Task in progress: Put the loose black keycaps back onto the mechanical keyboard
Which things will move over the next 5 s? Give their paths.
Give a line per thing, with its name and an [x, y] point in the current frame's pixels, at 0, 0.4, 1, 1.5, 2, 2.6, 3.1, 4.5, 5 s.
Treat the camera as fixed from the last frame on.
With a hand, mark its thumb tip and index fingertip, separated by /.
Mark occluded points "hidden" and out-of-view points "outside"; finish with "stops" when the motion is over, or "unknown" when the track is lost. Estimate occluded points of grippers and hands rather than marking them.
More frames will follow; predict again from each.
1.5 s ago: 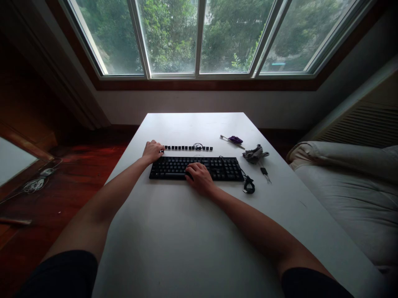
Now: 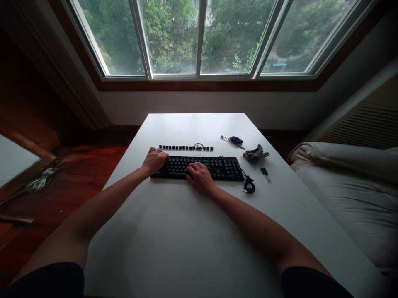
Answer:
black keycap: hidden [160, 151] [160, 151] [160, 151] [160, 151] [163, 158] [164, 159] hidden hidden
left hand: [167, 160]/[168, 161] [171, 166]/[172, 157] [174, 176]/[171, 158] [158, 151]/[161, 149] [161, 152]/[162, 151] [163, 159]/[164, 159] [164, 159]/[165, 159] [155, 153]/[157, 150] [157, 152]/[159, 150]

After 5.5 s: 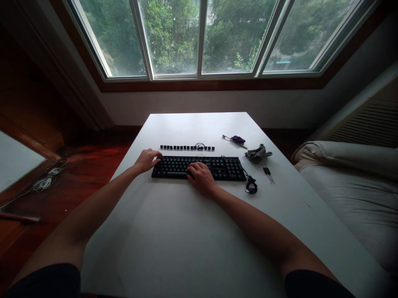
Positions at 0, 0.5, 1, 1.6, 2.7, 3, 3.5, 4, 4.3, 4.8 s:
black keycap: hidden hidden [153, 152] [153, 152] [155, 156] [156, 158] [157, 159] [157, 160] hidden hidden
left hand: [160, 159]/[163, 157] [160, 160]/[162, 159] [165, 169]/[164, 157] [158, 160]/[159, 153] [155, 156]/[157, 154] [156, 158]/[159, 158] [158, 159]/[159, 159] [157, 160]/[160, 159] [161, 167]/[161, 157] [157, 161]/[160, 159]

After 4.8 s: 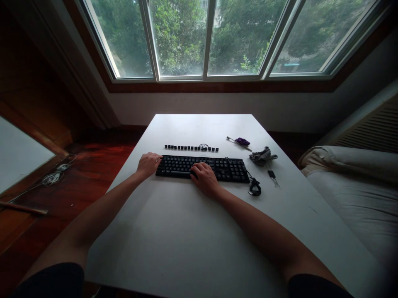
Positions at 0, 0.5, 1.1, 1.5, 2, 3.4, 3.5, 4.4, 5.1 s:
black keycap: [166, 147] [166, 147] [166, 147] [166, 147] [166, 147] [163, 154] [163, 154] [164, 154] hidden
left hand: [161, 160]/[164, 158] [161, 157]/[162, 157] [162, 158]/[163, 158] [167, 167]/[165, 156] [163, 156]/[165, 154] [164, 155]/[165, 155] [164, 155]/[165, 155] [167, 155]/[165, 155] [163, 155]/[165, 154]
right hand: [191, 175]/[190, 171] [192, 176]/[190, 172] [192, 175]/[190, 171] [192, 175]/[190, 171] [192, 175]/[190, 171] [192, 175]/[190, 171] [192, 175]/[190, 171] [192, 175]/[191, 171] [190, 165]/[191, 166]

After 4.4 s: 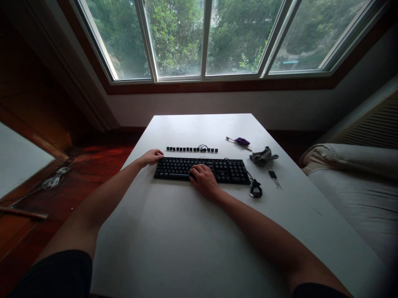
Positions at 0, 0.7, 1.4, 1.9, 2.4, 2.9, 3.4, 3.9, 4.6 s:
black keycap: [168, 148] [168, 148] [167, 148] [167, 149] [167, 154] [167, 155] [167, 156] [168, 157] hidden
left hand: [165, 158]/[164, 157] [161, 157]/[163, 157] [160, 158]/[162, 156] [158, 157]/[161, 156] [157, 158]/[162, 157] [156, 157]/[160, 155] [158, 157]/[161, 156] [161, 159]/[164, 158] [162, 161]/[166, 158]
right hand: [191, 178]/[189, 173] [189, 168]/[190, 168] [167, 150]/[168, 146] [167, 150]/[167, 149] [167, 157]/[167, 157] [168, 159]/[167, 157] [167, 158]/[167, 157] [168, 157]/[168, 157] [169, 147]/[170, 146]

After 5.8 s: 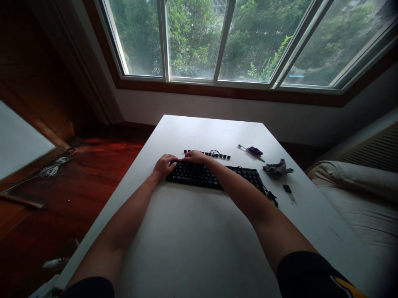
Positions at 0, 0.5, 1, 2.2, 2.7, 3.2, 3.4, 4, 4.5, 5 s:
black keycap: [185, 151] [185, 151] [186, 151] [188, 158] [188, 158] [188, 159] [187, 160] [187, 160] hidden hidden
left hand: [176, 163]/[180, 161] [176, 163]/[180, 161] [176, 164]/[180, 161] [176, 164]/[180, 161] [176, 164]/[180, 161] [176, 164]/[180, 161] [176, 164]/[180, 161] [176, 163]/[179, 161] [187, 152]/[189, 151] [190, 151]/[190, 150]
right hand: [182, 161]/[185, 161] [185, 156]/[187, 158] [187, 152]/[186, 150] [189, 162]/[188, 161] [189, 162]/[189, 161] [188, 162]/[188, 161] [188, 162]/[188, 161] [187, 160]/[189, 161] [199, 180]/[199, 176] [200, 179]/[200, 176]

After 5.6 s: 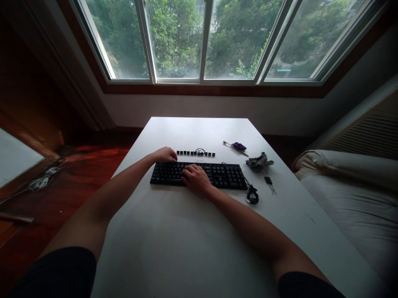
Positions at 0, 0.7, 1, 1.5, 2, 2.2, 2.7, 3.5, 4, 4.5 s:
black keycap: [178, 152] [178, 152] [178, 152] [178, 152] [178, 153] [177, 152] [175, 158] [176, 160] [175, 160] hidden
left hand: [175, 161]/[177, 162] [177, 161]/[178, 161] [177, 162]/[175, 163] [176, 155]/[176, 153] [179, 153]/[179, 151] [179, 152]/[178, 151] [176, 161]/[177, 160] [177, 161]/[177, 162] [177, 161]/[176, 162] [179, 156]/[179, 155]

